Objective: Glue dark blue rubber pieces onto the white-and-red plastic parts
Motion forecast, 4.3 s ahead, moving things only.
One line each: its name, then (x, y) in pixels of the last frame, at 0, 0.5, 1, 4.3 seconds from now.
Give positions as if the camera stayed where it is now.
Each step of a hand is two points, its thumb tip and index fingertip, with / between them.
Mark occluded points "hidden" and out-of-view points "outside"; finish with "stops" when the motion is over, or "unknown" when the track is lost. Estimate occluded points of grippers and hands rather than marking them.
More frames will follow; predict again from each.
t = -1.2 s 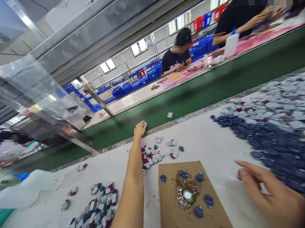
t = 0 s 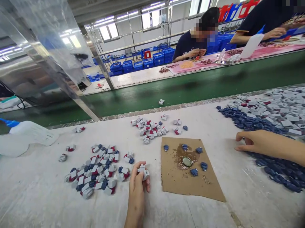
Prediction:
white-and-red plastic part: (143, 172) (145, 174) (156, 178) hidden
white-and-red plastic part: (162, 101) (162, 101) (162, 101) (116, 132)
dark blue rubber piece: hidden (230, 148) (186, 162) hidden
left hand: (145, 170)/(145, 165) (146, 172)/(146, 166) (161, 179)/(157, 173) (130, 127)/(125, 130)
right hand: (237, 146)/(239, 143) (230, 147)/(227, 151) (192, 161)/(188, 166) (253, 136)/(252, 139)

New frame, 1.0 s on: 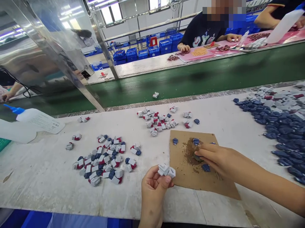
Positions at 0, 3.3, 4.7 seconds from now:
white-and-red plastic part: (156, 95) (128, 120) (176, 178)
left hand: (173, 174)/(166, 167) (138, 117)/(131, 121) (182, 181)/(172, 169)
right hand: (204, 156)/(198, 161) (276, 132)/(274, 136) (196, 155)/(203, 163)

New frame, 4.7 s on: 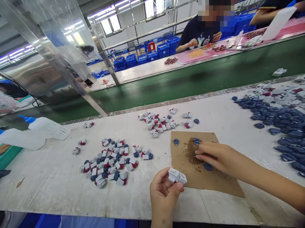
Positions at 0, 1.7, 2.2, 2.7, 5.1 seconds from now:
white-and-red plastic part: (177, 177) (149, 178) (146, 155) stops
white-and-red plastic part: (76, 151) (76, 151) (75, 153) (101, 161) (177, 171)
dark blue rubber piece: (197, 156) (155, 174) (151, 156) stops
left hand: (183, 179)/(173, 168) (149, 185)/(150, 173) (78, 149)/(74, 148) (109, 148)/(104, 156) (183, 172)/(178, 170)

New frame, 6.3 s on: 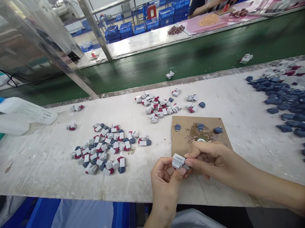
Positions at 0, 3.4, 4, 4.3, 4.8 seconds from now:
white-and-red plastic part: (170, 75) (195, 161) (200, 169) (195, 169) (197, 171)
dark blue rubber piece: hidden outside (232, 148) (204, 138) (211, 158)
left hand: (187, 165)/(180, 163) (192, 164)/(178, 157) (199, 169)/(187, 162) (200, 171)/(187, 165) (203, 175)/(189, 171)

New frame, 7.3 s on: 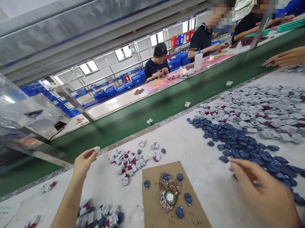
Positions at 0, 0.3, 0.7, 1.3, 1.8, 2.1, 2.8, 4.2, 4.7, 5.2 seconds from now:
white-and-red plastic part: (96, 149) (102, 219) outside outside outside outside outside hidden hidden hidden
white-and-red plastic part: (150, 121) (150, 121) (150, 121) (150, 121) (150, 121) (150, 121) (150, 121) (150, 121) (89, 147) (86, 220)
dark blue rubber piece: hidden hidden (204, 148) (168, 201) (162, 226) outside outside hidden hidden hidden
left hand: (99, 150)/(96, 150) (104, 215)/(96, 213) outside/(146, 227) outside outside outside outside (96, 169)/(92, 157) (98, 144)/(96, 146) (101, 198)/(101, 185)
right hand: (233, 166)/(228, 163) (211, 142)/(220, 149) (205, 149)/(206, 151) (169, 199)/(178, 204) (156, 222)/(166, 224) outside (142, 224)/outside unknown

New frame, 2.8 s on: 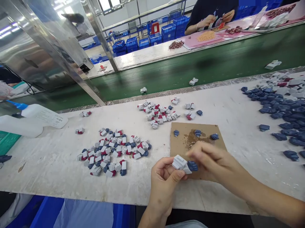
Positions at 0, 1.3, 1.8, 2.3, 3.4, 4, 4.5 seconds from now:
white-and-red plastic part: (143, 90) (143, 90) (126, 82) (161, 122) (173, 164) (172, 166) (180, 174)
dark blue rubber piece: hidden hidden hidden (283, 135) (205, 149) (197, 147) (195, 168)
left hand: (185, 169)/(177, 161) (129, 107)/(125, 96) (127, 89)/(124, 91) (142, 125)/(138, 118) (177, 165)/(168, 157) (180, 167)/(171, 162) (190, 177)/(177, 169)

